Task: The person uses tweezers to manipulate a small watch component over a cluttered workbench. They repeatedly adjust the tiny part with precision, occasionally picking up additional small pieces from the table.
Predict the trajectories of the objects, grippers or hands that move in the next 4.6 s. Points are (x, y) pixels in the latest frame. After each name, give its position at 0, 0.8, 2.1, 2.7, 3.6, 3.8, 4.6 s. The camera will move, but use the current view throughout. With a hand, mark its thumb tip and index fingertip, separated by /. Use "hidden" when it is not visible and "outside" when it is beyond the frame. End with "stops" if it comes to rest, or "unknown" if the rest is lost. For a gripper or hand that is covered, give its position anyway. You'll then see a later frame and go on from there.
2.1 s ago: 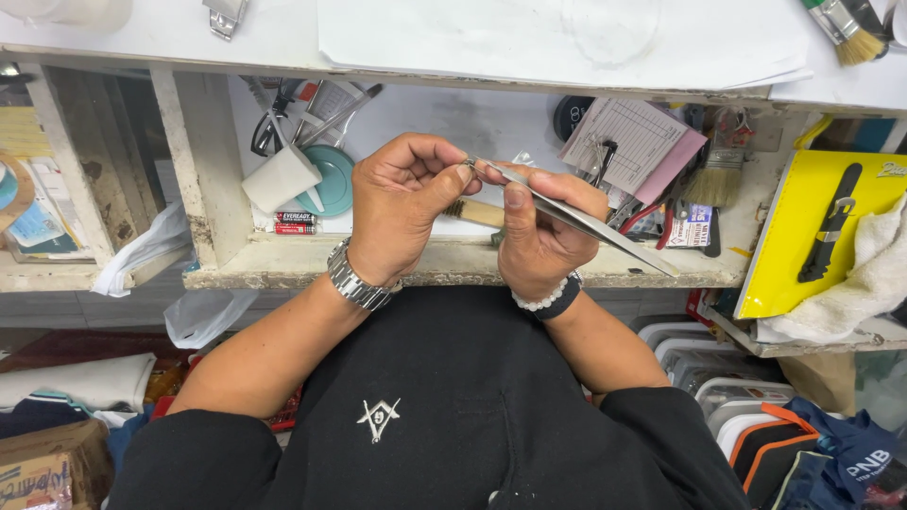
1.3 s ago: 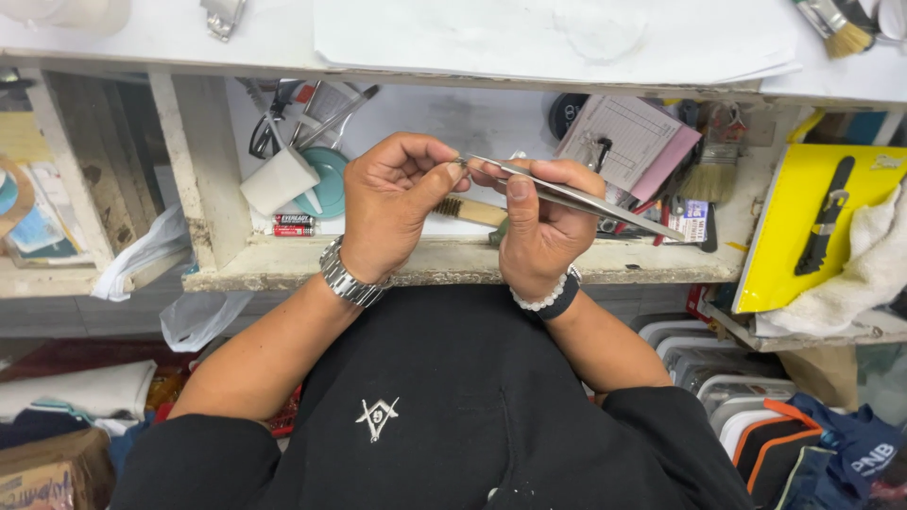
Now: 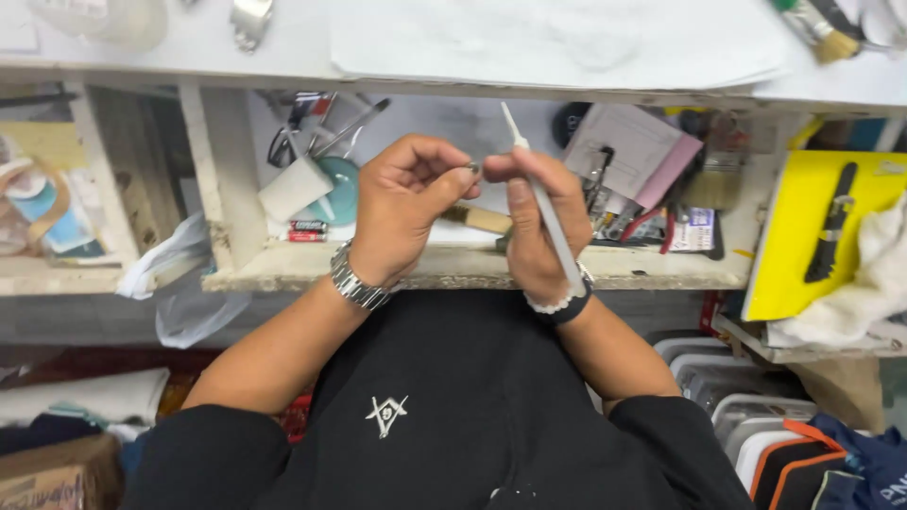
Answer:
steel tweezers: (544, 203) (606, 208) (558, 211) (602, 196) (613, 220) stops
tiny metal watch component: (473, 167) (487, 163) (491, 174) (490, 169) (492, 181) stops
left hand: (472, 172)/(463, 155) (484, 169)/(474, 150) (489, 176)/(483, 160) (489, 176)/(484, 158) (491, 185)/(485, 171) stops
right hand: (522, 180)/(522, 147) (579, 178)/(562, 146) (517, 185)/(528, 163) (554, 178)/(561, 145) (532, 193)/(555, 180) stops

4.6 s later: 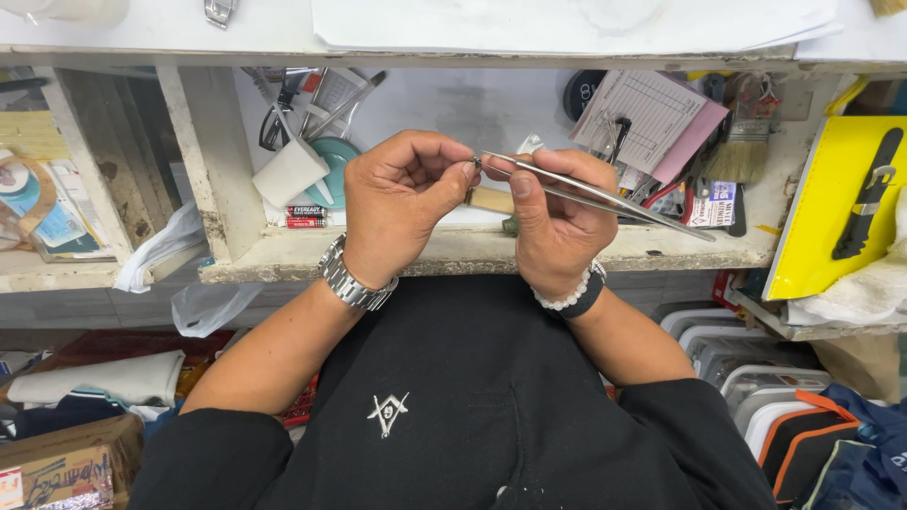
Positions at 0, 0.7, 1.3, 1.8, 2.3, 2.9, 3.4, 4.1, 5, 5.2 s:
steel tweezers: (599, 195) (364, 242) (276, 278) (566, 145) (632, 163) (635, 169) (624, 184) (630, 177) (618, 213) (617, 214)
tiny metal watch component: (476, 163) (270, 275) (196, 323) (437, 119) (508, 119) stops
left hand: (474, 166)/(469, 148) (269, 277)/(257, 281) (191, 320)/(187, 326) (425, 122)/(419, 101) (503, 125)/(501, 109) (506, 125)/(506, 111) (506, 128)/(510, 120) (502, 134)/(506, 123) (505, 128)/(498, 115) (507, 128)/(499, 115)
right hand: (521, 174)/(538, 158) (313, 272)/(308, 240) (238, 314)/(215, 293) (489, 124)/(505, 107) (562, 131)/(581, 115) (557, 140)/(574, 121) (553, 146)/(573, 130) (555, 143)/(567, 131) (553, 155)/(572, 149) (554, 154)/(569, 148)

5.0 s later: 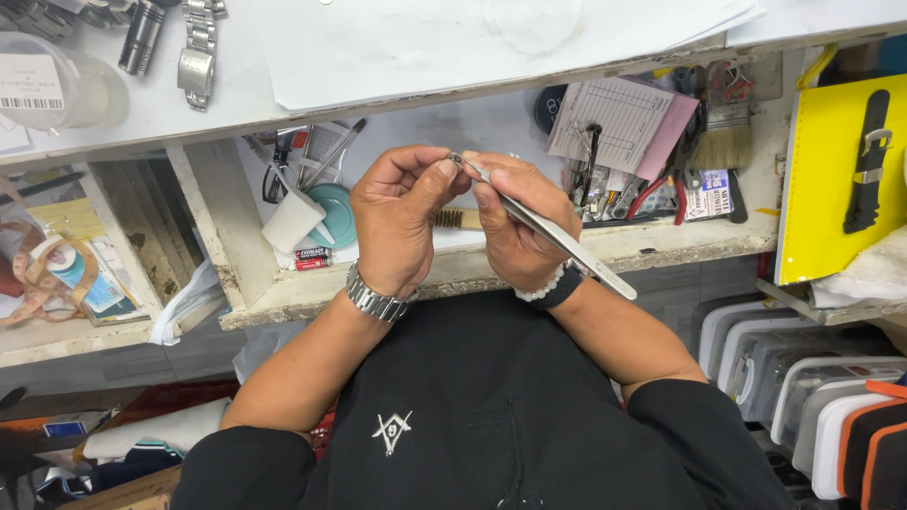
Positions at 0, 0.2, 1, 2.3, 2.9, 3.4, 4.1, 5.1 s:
steel tweezers: (547, 228) (545, 230) (536, 236) (559, 215) (555, 220) (558, 216) (567, 208) (593, 188)
right hand: (479, 184)/(493, 177) (478, 184)/(489, 176) (476, 186)/(487, 182) (490, 175)/(503, 170) (488, 178)/(501, 171) (490, 178)/(505, 169) (497, 178)/(509, 167) (536, 172)/(512, 165)

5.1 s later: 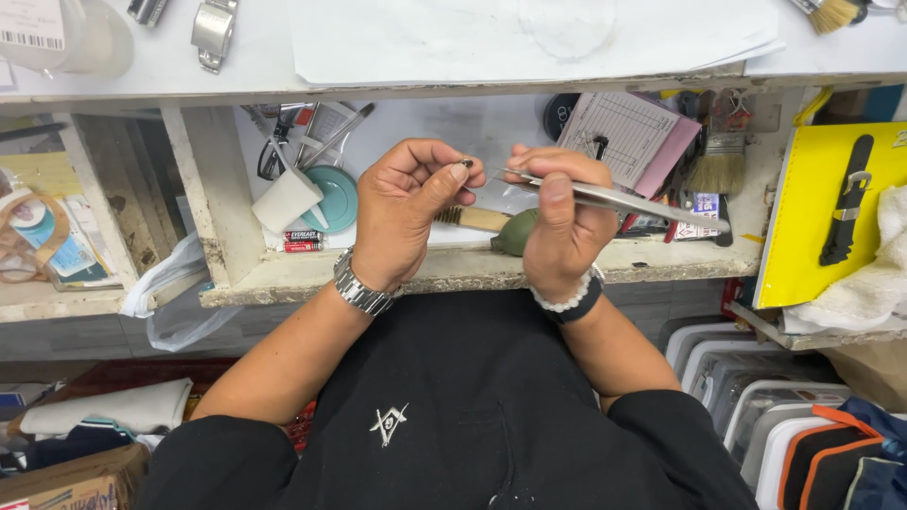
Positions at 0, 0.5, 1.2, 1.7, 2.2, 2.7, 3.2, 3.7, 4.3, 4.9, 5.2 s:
steel tweezers: (616, 198) (533, 174) (513, 170) (516, 164) (600, 161) (595, 170) (587, 171) (587, 203) (569, 221) (559, 231) (558, 228)
left hand: (462, 168)/(458, 160) (456, 176)/(450, 165) (462, 190)/(456, 176) (462, 186)/(456, 174) (448, 167)/(445, 157) (452, 168)/(446, 153) (452, 172)/(446, 160) (462, 178)/(453, 163) stops
right hand: (563, 176)/(537, 167) (484, 174)/(483, 152) (472, 181)/(475, 176) (471, 183)/(476, 176) (588, 153)/(532, 153) (562, 162)/(547, 140) (534, 164)/(543, 136) (509, 186)/(533, 161) (488, 191)/(510, 181) (482, 190)/(501, 188) (480, 189)/(496, 190)

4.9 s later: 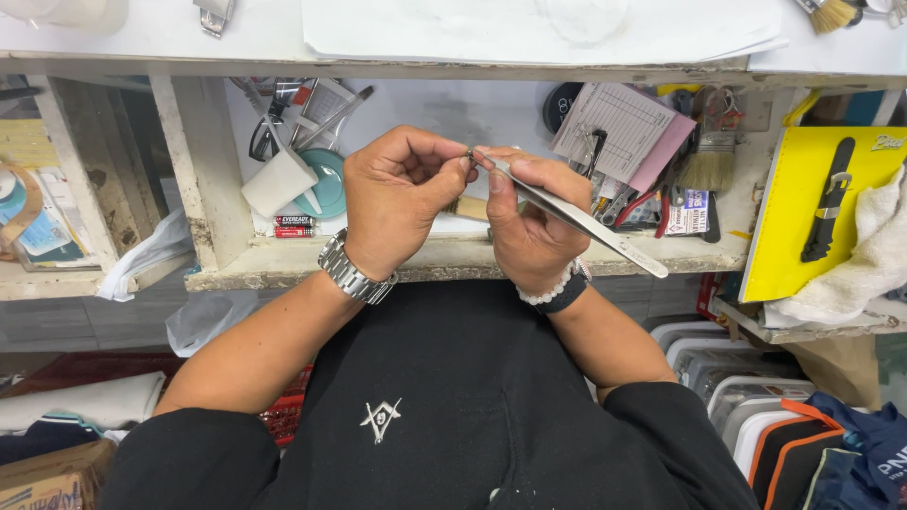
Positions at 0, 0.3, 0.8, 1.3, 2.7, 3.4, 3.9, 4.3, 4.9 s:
steel tweezers: (572, 214) (572, 211) (570, 210) (565, 220) (574, 225) (566, 229) stops
right hand: (496, 171)/(516, 169) (494, 171)/(511, 171) (492, 170)/(509, 171) (494, 176)/(513, 174) (509, 177)/(528, 177) (506, 181)/(525, 182) stops

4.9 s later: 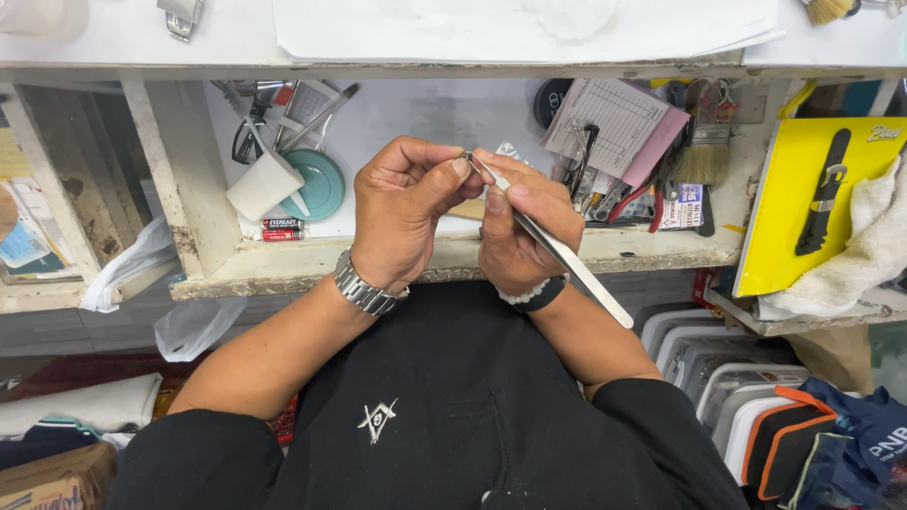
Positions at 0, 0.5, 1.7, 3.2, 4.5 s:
steel tweezers: (553, 242) (556, 241) (564, 232) (613, 221) (539, 202)
tiny metal watch component: (466, 156) (469, 154) (467, 162) hidden (455, 188)
left hand: (465, 162)/(458, 154) (466, 163)/(459, 152) (471, 169)/(461, 156) (454, 186)/(453, 180) (447, 192)/(444, 171)
right hand: (495, 188)/(511, 192) (500, 189)/(516, 193) (506, 188)/(523, 189) (554, 197)/(563, 183) (465, 192)/(465, 179)

